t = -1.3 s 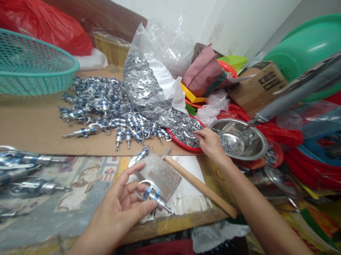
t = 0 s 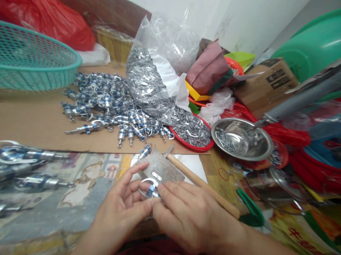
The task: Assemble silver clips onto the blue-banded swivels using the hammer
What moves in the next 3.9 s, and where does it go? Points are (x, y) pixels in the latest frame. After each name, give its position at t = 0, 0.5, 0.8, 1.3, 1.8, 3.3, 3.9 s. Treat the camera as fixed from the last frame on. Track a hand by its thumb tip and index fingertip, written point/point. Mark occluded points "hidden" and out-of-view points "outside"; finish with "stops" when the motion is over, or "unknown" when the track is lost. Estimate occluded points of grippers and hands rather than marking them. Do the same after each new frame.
wooden-handled hammer: (198, 181) (195, 174) (199, 189) (204, 186) (214, 188) stops
blue-banded swivel: (152, 191) (158, 196) (158, 195) (158, 195) (157, 208) (154, 203) (157, 197)
flat silver clip: (157, 176) (157, 176) (157, 176) (157, 176) hidden (151, 213) hidden
left hand: (158, 195)/(147, 165) (162, 194)/(148, 166) (162, 194)/(146, 165) (160, 195)/(149, 170) (150, 195)/(154, 200) (155, 189)/(155, 187) (161, 191)/(147, 163)
right hand: (160, 209)/(155, 209) (189, 176)/(187, 169) (211, 207)/(198, 187) (206, 195)/(199, 176) (157, 171)/(155, 158) (169, 211)/(159, 208) (190, 134)/(191, 130)

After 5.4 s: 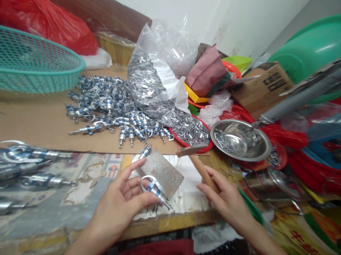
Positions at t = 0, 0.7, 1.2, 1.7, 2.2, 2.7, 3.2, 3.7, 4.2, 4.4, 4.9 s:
wooden-handled hammer: (204, 174) (187, 192) (190, 168) (211, 185) stops
blue-banded swivel: hidden hidden hidden hidden (160, 181) (155, 183) (158, 186) (158, 190) (154, 191) (157, 196) (156, 193)
small silver clip: hidden hidden hidden hidden (195, 132) (153, 182) (156, 185) hidden hidden hidden hidden
right hand: (198, 184)/(195, 169) (197, 203)/(183, 181) (194, 169)/(191, 162) (188, 134)/(189, 130) (194, 130)/(192, 133) (161, 180)/(153, 182) (163, 187)/(154, 190) (168, 202)/(155, 204) (156, 206)/(156, 199) (190, 138)/(184, 138) (189, 135)/(184, 134)

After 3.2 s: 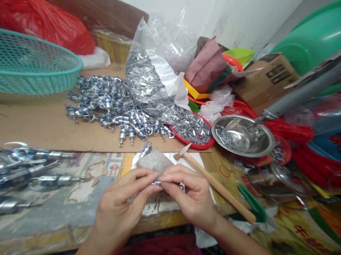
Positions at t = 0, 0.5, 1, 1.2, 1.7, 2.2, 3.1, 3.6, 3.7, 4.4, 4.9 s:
wooden-handled hammer: (212, 181) (212, 181) (212, 181) (212, 181) (212, 181) (212, 181) (212, 181) (212, 181) (212, 181) (207, 170) (191, 183)
blue-banded swivel: (159, 183) (159, 187) (155, 188) (158, 193) stops
left hand: (154, 185)/(164, 179) (152, 186)/(157, 190) (152, 189)/(142, 160) (157, 186)/(146, 160) (159, 186)/(143, 157) stops
right hand: (164, 185)/(155, 187) (169, 199)/(155, 201) (157, 203)/(157, 196) (191, 135)/(185, 135) (190, 132)/(185, 131) (163, 184)/(153, 184) (164, 177)/(155, 179) (158, 182)/(150, 180) (158, 181)/(151, 182) (199, 173)/(198, 166) (203, 201)/(185, 182)

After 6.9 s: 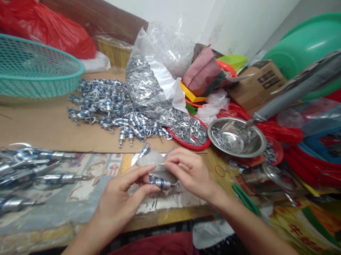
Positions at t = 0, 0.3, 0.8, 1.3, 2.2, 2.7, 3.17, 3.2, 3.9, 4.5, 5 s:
wooden-handled hammer: (200, 177) (200, 177) (200, 177) (200, 177) (200, 177) (200, 177) (200, 177) (200, 177) (200, 177) (193, 173) (189, 171)
blue-banded swivel: (160, 183) (156, 184) (159, 186) (155, 183) (157, 190) (154, 187) (155, 188) (155, 188) stops
small silver clip: (161, 164) (155, 183) hidden hidden hidden hidden hidden hidden hidden hidden hidden
left hand: (152, 183)/(157, 169) (154, 184)/(162, 180) (153, 185)/(157, 190) (158, 191)/(156, 166) (155, 187)/(144, 161) stops
right hand: (168, 161)/(166, 166) (162, 179)/(157, 188) (171, 202)/(160, 199) (164, 193)/(158, 189) (188, 137)/(184, 138) (167, 188)/(153, 187) (171, 195)/(156, 183) (170, 195)/(156, 183) (160, 186)/(153, 185) (153, 185)/(152, 183) (188, 173)/(186, 165)

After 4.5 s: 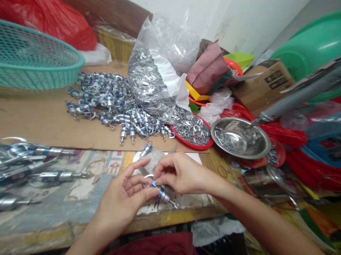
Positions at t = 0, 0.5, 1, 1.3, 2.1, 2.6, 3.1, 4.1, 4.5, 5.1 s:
wooden-handled hammer: (196, 174) (192, 171) (191, 191) (194, 192) (204, 184) stops
blue-banded swivel: (160, 191) (159, 191) (161, 191) (161, 192) (164, 185) (165, 183) (166, 186) (162, 193) (159, 189) (158, 188)
left hand: (159, 187)/(147, 161) (158, 186)/(146, 161) (160, 184)/(145, 159) (159, 184)/(148, 161) (156, 185)/(163, 183) (157, 183)/(159, 165) (161, 185)/(170, 186) (163, 189)/(153, 162) (160, 186)/(147, 159) (160, 187)/(149, 161)
right hand: (156, 185)/(155, 183) (191, 173)/(189, 164) (218, 215)/(201, 189) (208, 207)/(196, 185) (193, 130)/(194, 127) (171, 166)/(166, 167) (172, 197)/(168, 187) (192, 138)/(193, 136) (196, 131)/(195, 129) (174, 172)/(171, 171)

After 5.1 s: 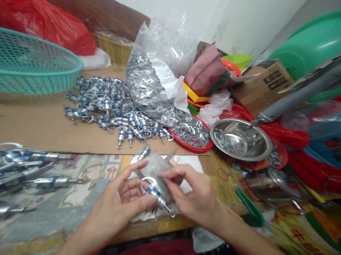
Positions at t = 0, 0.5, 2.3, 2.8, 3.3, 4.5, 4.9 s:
blue-banded swivel: hidden hidden hidden (150, 162) (153, 188) (155, 193) (151, 196)
small silver clip: hidden hidden hidden (194, 133) (153, 187) hidden hidden
left hand: (158, 192)/(147, 164) (158, 193)/(147, 164) (130, 128)/(126, 120) (153, 161)/(150, 148) (160, 192)/(164, 180) (152, 186)/(155, 193) (152, 185)/(152, 182)
right hand: (172, 176)/(169, 175) (166, 205)/(149, 211) (187, 137)/(189, 135) (194, 133)/(192, 134) (164, 188)/(156, 191) (168, 206)/(156, 203) (166, 203)/(154, 201)

